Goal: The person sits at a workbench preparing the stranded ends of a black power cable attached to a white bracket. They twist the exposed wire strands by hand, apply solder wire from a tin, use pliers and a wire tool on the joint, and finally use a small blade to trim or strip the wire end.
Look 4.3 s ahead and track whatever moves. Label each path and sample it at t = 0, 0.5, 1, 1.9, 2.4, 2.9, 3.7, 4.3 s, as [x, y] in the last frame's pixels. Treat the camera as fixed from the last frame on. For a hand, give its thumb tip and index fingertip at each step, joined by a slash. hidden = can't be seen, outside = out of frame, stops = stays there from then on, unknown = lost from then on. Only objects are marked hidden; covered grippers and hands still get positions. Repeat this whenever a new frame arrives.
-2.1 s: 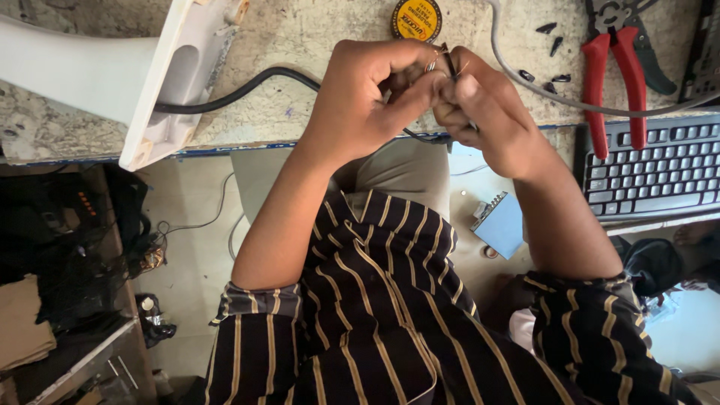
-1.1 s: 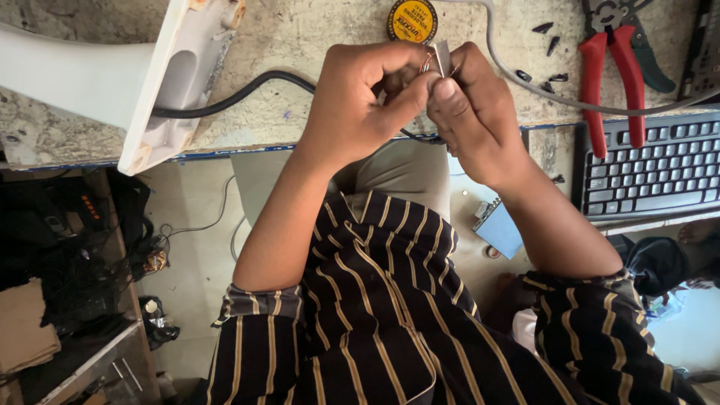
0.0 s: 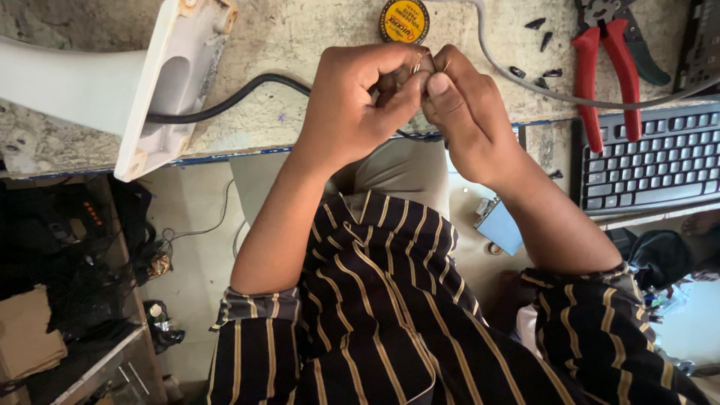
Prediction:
blade with white handle: [434, 69] [539, 59] [521, 43] stops
teal-handled wire cutter: [637, 36] [637, 36] [638, 8] outside outside [579, 40] [471, 35] [485, 22]
right hand: [438, 78]/[438, 100] [536, 48]/[526, 38] [634, 19]/[642, 6] [627, 11]/outside outside [574, 112]/[592, 40] [455, 89]/outside [490, 38]/[459, 27]

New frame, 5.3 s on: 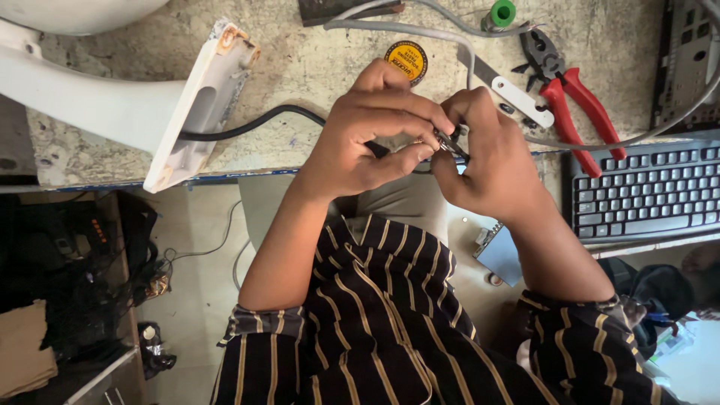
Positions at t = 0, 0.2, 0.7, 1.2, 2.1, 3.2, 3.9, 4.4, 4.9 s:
teal-handled wire cutter: [456, 146] [461, 150] [464, 139] [458, 126] [488, 134] [452, 132] stops
left hand: [430, 159]/[428, 148] [430, 154]/[431, 145] [422, 131]/[423, 123] [427, 129]/[426, 118] [425, 132]/[424, 122] [416, 139]/[416, 128] stops
right hand: [446, 149]/[454, 112] [445, 165]/[446, 128] [449, 124]/[448, 99] [457, 121]/[456, 80] [453, 115]/[458, 114] [446, 134]/[444, 92] [454, 130]/[447, 92] [457, 128]/[446, 93] [459, 134]/[447, 97]

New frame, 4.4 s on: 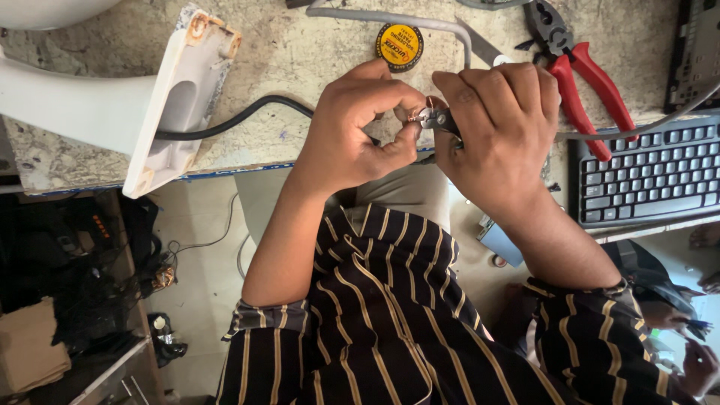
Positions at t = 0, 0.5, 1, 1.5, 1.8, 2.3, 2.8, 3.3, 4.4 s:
teal-handled wire cutter: [447, 120] [447, 118] [479, 115] [451, 122] [447, 123] [444, 122] [442, 126] [441, 129] [441, 133]
right hand: [456, 115]/[443, 78] [458, 121]/[444, 82] [481, 112]/[473, 78] [453, 125]/[442, 83] [457, 125]/[445, 77] [452, 124]/[451, 110] [452, 128]/[455, 118] [454, 129]/[440, 100] [448, 137]/[441, 117]

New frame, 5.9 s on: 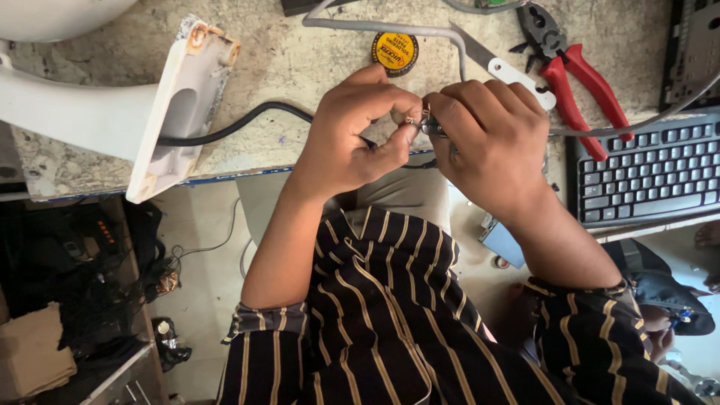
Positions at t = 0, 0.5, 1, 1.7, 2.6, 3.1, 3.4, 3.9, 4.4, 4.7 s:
teal-handled wire cutter: [439, 128] [435, 126] [435, 128] [479, 115] [543, 59] [554, 60] [514, 80] [494, 80] [496, 60] [521, 82]
left hand: [409, 133]/[410, 120] [412, 132]/[409, 119] [412, 135]/[410, 123] [412, 133]/[410, 125] [400, 114]/[395, 106] [402, 116]/[399, 108] [409, 121]/[408, 109] [406, 112]/[409, 104] [406, 112]/[403, 103] [417, 125]/[414, 111]
right hand: [447, 124]/[437, 109] [453, 109]/[427, 94] [450, 104]/[423, 90] [441, 104]/[451, 83] [678, 23]/[544, 33] [700, 49]/[561, 25] [647, 73]/[509, 53] [495, 107]/[457, 41] [502, 127]/[467, 20] [477, 131]/[500, 66]

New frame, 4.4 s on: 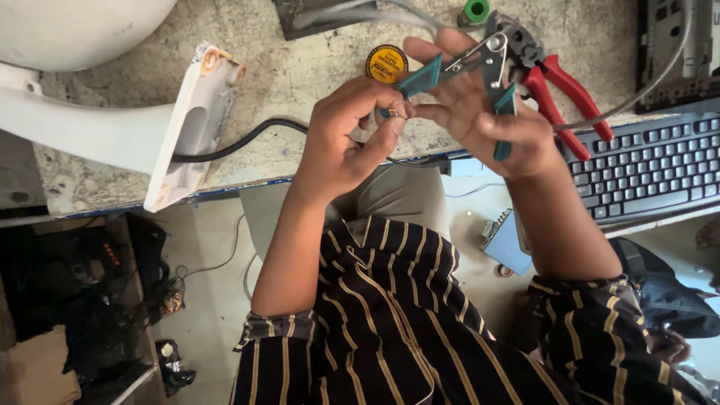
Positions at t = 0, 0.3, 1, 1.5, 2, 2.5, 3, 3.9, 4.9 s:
teal-handled wire cutter: [478, 72] [502, 90] [488, 114] [485, 121] [470, 164] [461, 129] [444, 133] [448, 128] [441, 131]
left hand: [399, 122]/[396, 114] [409, 133]/[407, 121] [416, 139]/[414, 124] [417, 140]/[415, 126] [414, 140]/[415, 126] [404, 131]/[399, 122] stops
right hand: [487, 132]/[450, 38] [465, 136]/[482, 77] [438, 133]/[472, 112] [437, 136]/[463, 118] [441, 118]/[468, 133] [447, 126]/[448, 100] [441, 140]/[436, 107] [450, 119]/[445, 105] [427, 129]/[439, 105]

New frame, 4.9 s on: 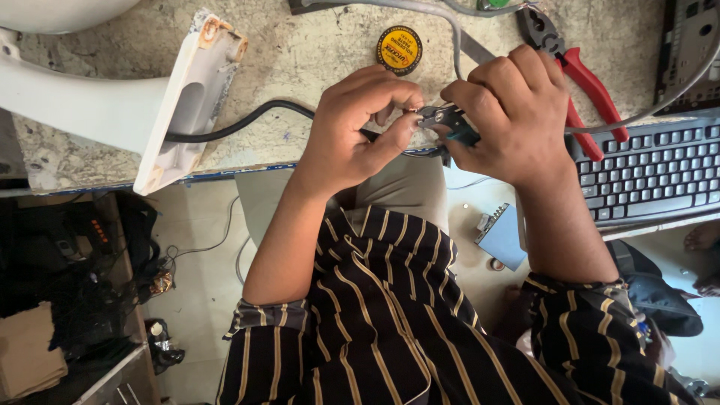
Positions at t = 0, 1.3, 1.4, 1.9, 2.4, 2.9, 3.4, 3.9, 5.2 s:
teal-handled wire cutter: [453, 121] [449, 130] [448, 131] [445, 133] [439, 129] [441, 124] [458, 111] [452, 117] [518, 81]
left hand: [414, 122]/[414, 107] [409, 133]/[410, 118] [409, 133]/[410, 117] [408, 128]/[411, 110] [404, 126]/[403, 112] [405, 113]/[406, 102] [416, 118]/[401, 111] [421, 120]/[409, 111] [412, 113]/[409, 75]
right hand: [438, 118]/[455, 94] [419, 147]/[447, 110] [419, 153]/[443, 111] [417, 176]/[436, 125] [409, 144]/[437, 107] [410, 154]/[436, 108] [421, 133]/[447, 89] [418, 143]/[442, 99] [487, 79]/[543, 14]

